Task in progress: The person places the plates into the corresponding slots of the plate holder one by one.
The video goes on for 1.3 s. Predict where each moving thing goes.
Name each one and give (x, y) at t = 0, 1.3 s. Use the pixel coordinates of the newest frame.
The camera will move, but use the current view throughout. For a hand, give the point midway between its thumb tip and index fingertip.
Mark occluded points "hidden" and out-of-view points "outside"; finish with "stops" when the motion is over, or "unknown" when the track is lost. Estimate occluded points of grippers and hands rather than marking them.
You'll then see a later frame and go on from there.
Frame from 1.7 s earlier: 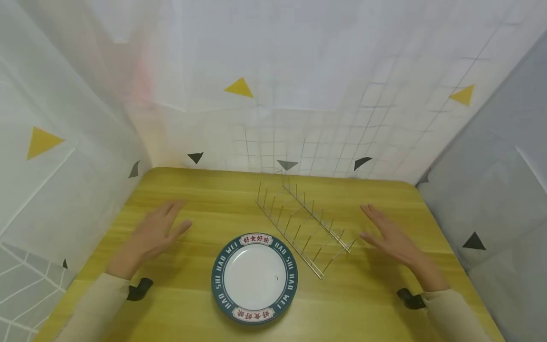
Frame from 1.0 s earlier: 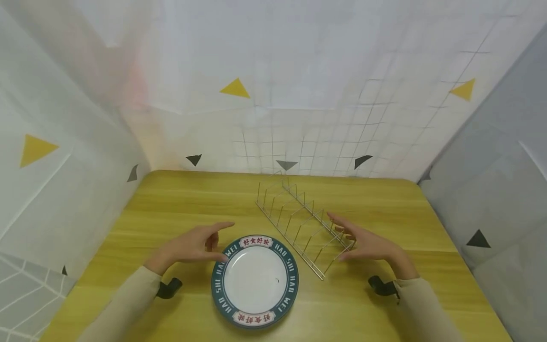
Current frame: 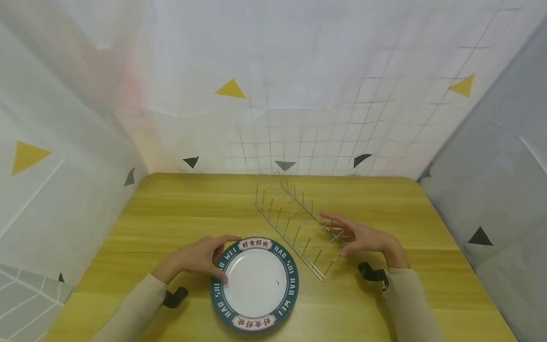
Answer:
white plate with teal HAO SHI HAO WEI rim: (255, 283) (252, 264)
left hand: (241, 259) (242, 234)

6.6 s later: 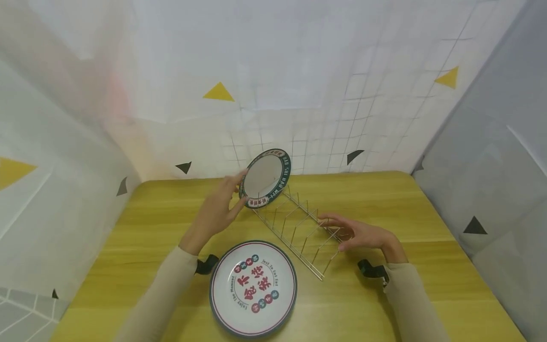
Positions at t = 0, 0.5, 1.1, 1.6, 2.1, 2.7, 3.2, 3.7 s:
white plate with red characters and colored circles: (254, 287) (254, 287) (254, 286) (250, 275) (250, 265) (252, 252) (251, 237) (240, 198)
left hand: (254, 186) (244, 250) (237, 261) (236, 247) (242, 236) (240, 229) (229, 221) (216, 192)

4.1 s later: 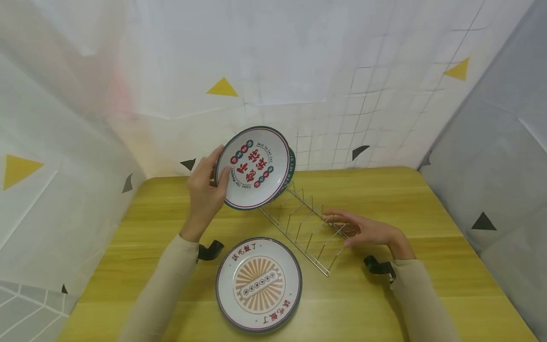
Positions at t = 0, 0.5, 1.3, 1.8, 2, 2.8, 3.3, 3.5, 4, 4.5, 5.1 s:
white plate with red characters and colored circles: (252, 167) (272, 154) (279, 166) (278, 179) stops
left hand: (232, 159) (260, 142) (276, 149) (278, 159) (275, 163) (273, 163) (266, 168) (257, 170) (246, 203) (251, 236) (244, 258)

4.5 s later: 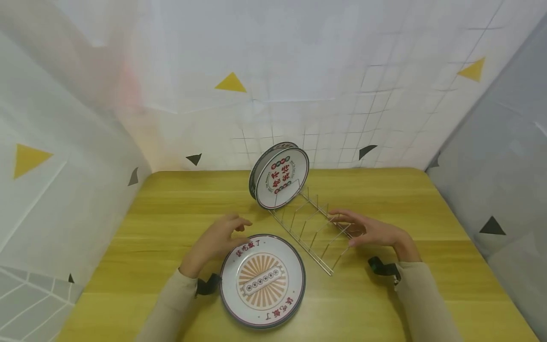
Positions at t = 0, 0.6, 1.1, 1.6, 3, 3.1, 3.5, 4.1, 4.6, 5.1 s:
white plate with orange sunburst: (262, 280) (263, 280) (265, 265) (268, 259) (259, 226) (258, 214) (267, 169) (282, 163) (291, 170) (292, 184)
left hand: (256, 234) (248, 255) (253, 236) (254, 228) (250, 204) (247, 193) (256, 145) (284, 136) (297, 145) (300, 158)

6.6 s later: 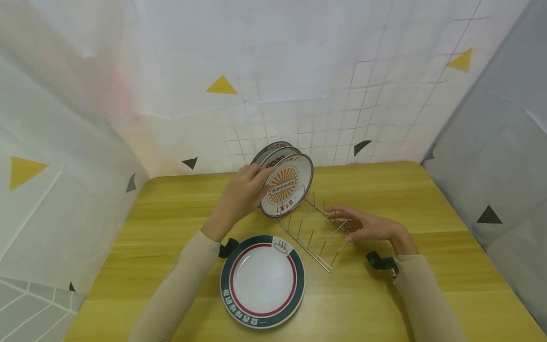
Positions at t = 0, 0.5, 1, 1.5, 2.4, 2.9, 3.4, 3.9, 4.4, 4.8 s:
teal-rimmed plate with red ring: (262, 281) (262, 281) (262, 281) (262, 281) (262, 277) (260, 272) (256, 267) (258, 256) (256, 221) (263, 179)
left hand: (278, 178) (262, 219) (258, 226) (254, 245) (248, 251) (246, 242) (242, 236) (250, 229) (243, 201) (249, 163)

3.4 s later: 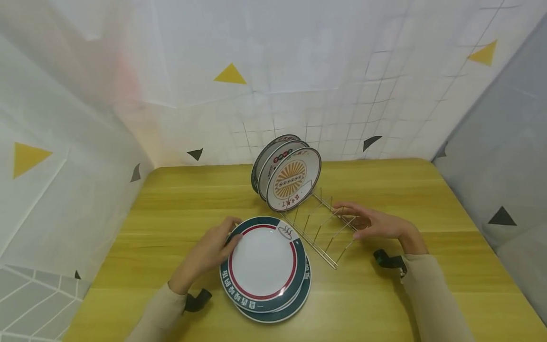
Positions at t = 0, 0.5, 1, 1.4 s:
teal-rimmed plate with red ring: (262, 263) (265, 253) (264, 218) (274, 175)
left hand: (248, 231) (256, 225) (250, 196) (258, 158)

